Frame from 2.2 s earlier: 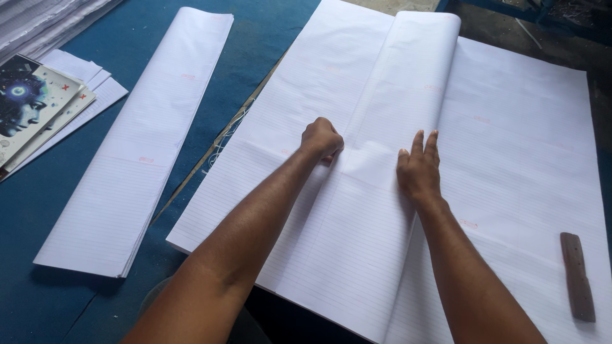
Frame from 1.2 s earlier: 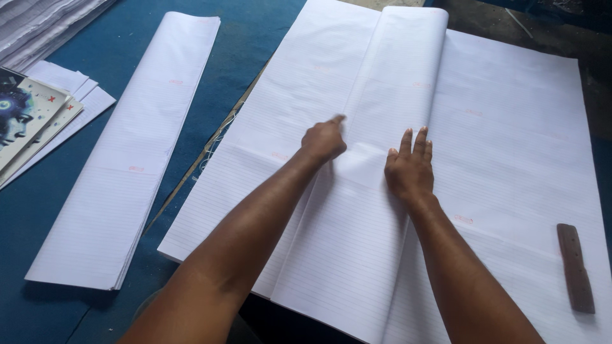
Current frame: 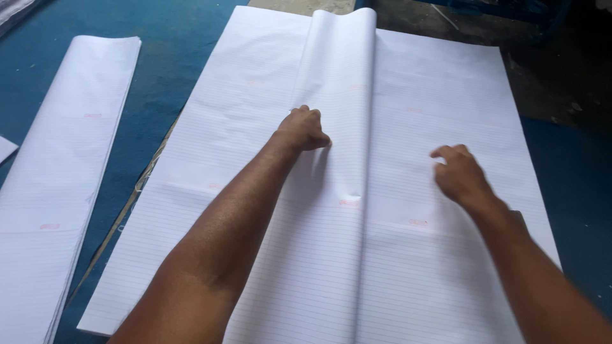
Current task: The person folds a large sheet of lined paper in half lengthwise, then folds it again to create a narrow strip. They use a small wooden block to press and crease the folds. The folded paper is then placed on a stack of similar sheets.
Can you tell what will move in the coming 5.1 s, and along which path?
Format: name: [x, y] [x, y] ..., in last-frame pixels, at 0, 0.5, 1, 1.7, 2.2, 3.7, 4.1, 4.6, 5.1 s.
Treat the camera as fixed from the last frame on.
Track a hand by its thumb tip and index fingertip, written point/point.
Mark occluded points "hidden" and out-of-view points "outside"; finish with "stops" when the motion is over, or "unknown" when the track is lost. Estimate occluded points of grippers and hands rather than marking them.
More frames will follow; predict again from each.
folded lined paper: [323, 177] [325, 173] [326, 173] [329, 176] [331, 175] [321, 151] [328, 139] [333, 136] [336, 132]
dark wooden block: [518, 220] [518, 220] [520, 235] [351, 152] [354, 131] [353, 83] [352, 55] [353, 37] [360, 20]
left hand: [325, 143]/[312, 129] [321, 138]/[322, 119] [327, 138]/[319, 120] [330, 139]/[320, 109] [331, 137]/[317, 104] [296, 101]/[285, 101] [294, 103]/[285, 103] [293, 108]/[285, 108] [296, 109]/[286, 110]
right hand: [441, 169]/[436, 156] [523, 228]/[534, 203] [509, 227]/[521, 226] [352, 164]/[348, 147] [360, 148]/[352, 130] [363, 105]/[356, 88] [365, 71]/[363, 56] [364, 49]/[363, 35] [370, 31]/[372, 18]

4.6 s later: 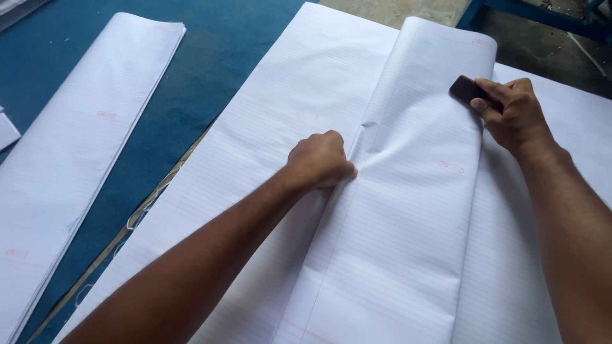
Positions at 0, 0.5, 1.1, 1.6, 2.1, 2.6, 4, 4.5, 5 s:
folded lined paper: [397, 234] [404, 236] [401, 231] [391, 242] [383, 250] [384, 271] [370, 298] [367, 301] [361, 308]
dark wooden block: [475, 96] [491, 68] [491, 66] [485, 111] [468, 168] [469, 200] [463, 242] [442, 294] outside
left hand: [347, 174]/[335, 172] [350, 178]/[335, 183] [349, 177]/[334, 180] [347, 167]/[336, 171] [343, 175]/[334, 169] [329, 220]/[321, 218] [291, 276]/[287, 271] [294, 272]/[287, 265] [292, 273]/[286, 264]
right hand: [473, 102]/[477, 80] [487, 75]/[496, 56] [486, 76]/[500, 59] [479, 117]/[481, 98] [467, 177]/[465, 158] [467, 211]/[468, 186] [462, 259]/[461, 227] [441, 314]/[440, 278] outside

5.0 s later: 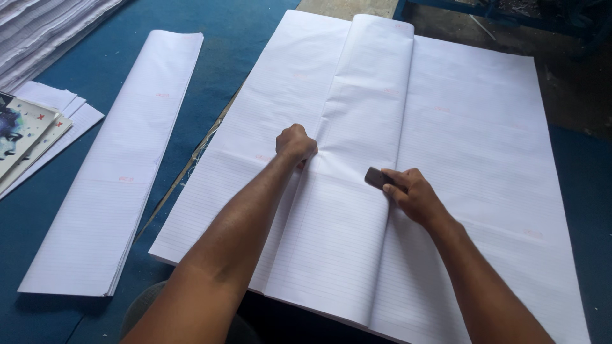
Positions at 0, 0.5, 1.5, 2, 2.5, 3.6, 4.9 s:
dark wooden block: [383, 181] [379, 200] [379, 176] [378, 172] [377, 180] [360, 254] [402, 255]
left hand: [311, 148]/[307, 147] [316, 151]/[305, 149] [307, 173]/[296, 175] [301, 183]/[288, 185] [298, 180]/[288, 180] [295, 182]/[288, 182] [297, 181]/[285, 167]
right hand: [385, 187]/[383, 172] [381, 207]/[380, 191] [382, 182]/[383, 168] [380, 179]/[380, 166] [379, 187]/[378, 172] [363, 262]/[358, 241] [406, 263]/[401, 246]

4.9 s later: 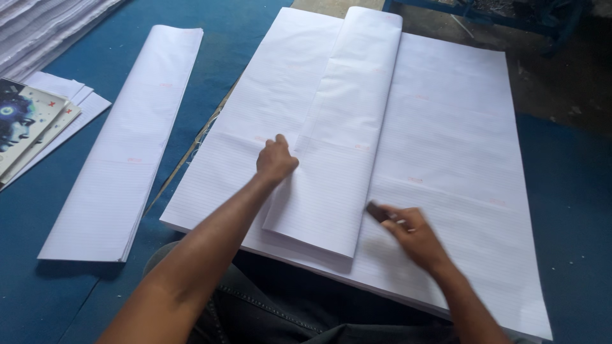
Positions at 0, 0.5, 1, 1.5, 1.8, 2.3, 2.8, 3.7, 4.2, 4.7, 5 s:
folded lined paper: [338, 136] [340, 135] [341, 135] [345, 112] [331, 111] [288, 127] [291, 133] [205, 119] [114, 134] [131, 144] [129, 145]
dark wooden block: [382, 215] [476, 219] [481, 229] stops
left hand: [291, 159]/[281, 146] [371, 203]/[361, 169] [366, 177]/[360, 150] [363, 130]/[361, 129] [336, 81]/[328, 81] [254, 119]/[257, 127] [258, 142]/[248, 137] [168, 113]/[164, 109] [70, 132]/[66, 126] [88, 158]/[80, 152] [87, 160]/[77, 153]
right hand: [387, 224]/[383, 211] [469, 225]/[483, 218] [451, 213]/[474, 204] [391, 176]/[392, 173] [330, 151]/[311, 170] [297, 158]/[299, 169] [298, 170]/[307, 169] [211, 146]/[222, 138] [116, 159]/[133, 151] [134, 194]/[148, 187] [131, 194]/[147, 187]

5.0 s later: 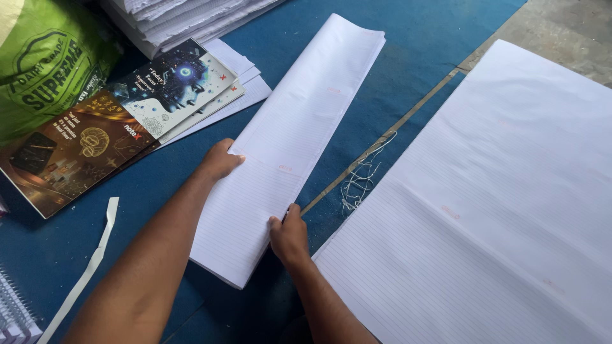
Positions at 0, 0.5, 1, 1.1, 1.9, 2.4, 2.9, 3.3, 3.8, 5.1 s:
folded lined paper: [279, 150] [282, 152] [285, 150] [282, 150] [288, 153] stops
left hand: [243, 157]/[235, 144] [246, 160]/[234, 143] [245, 156]/[236, 150] [240, 157]/[234, 157] [246, 161]/[238, 149] [353, 154]/[357, 139] [564, 293]/[572, 279] outside outside outside
right hand: [274, 217]/[288, 210] [275, 218]/[288, 213] [277, 217]/[290, 214] [276, 218]/[290, 213] [279, 212]/[305, 197] [390, 195]/[382, 178] [605, 330]/[602, 310] outside outside outside

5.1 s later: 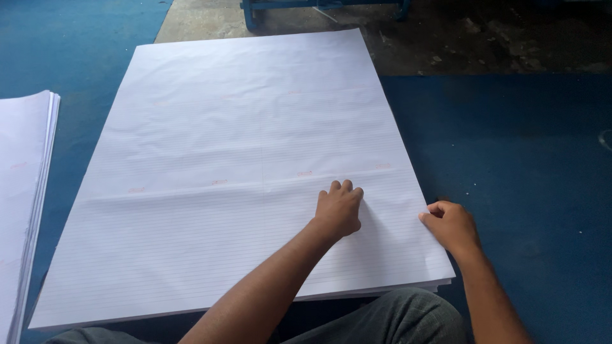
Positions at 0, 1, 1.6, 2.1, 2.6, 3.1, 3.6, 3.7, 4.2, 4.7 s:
left hand: [346, 217]/[354, 204] [385, 204]/[373, 214] [407, 202]/[404, 211] [411, 205]/[403, 211] [417, 205]/[415, 218] [417, 210]/[412, 220] stops
right hand: [420, 215]/[426, 213] [443, 181]/[427, 206] [450, 178]/[427, 203] [438, 189]/[429, 206] [433, 233]/[431, 246] [435, 245]/[443, 223] [438, 246]/[445, 229] [438, 246]/[442, 229] [438, 247]/[442, 226] [437, 243]/[442, 222]

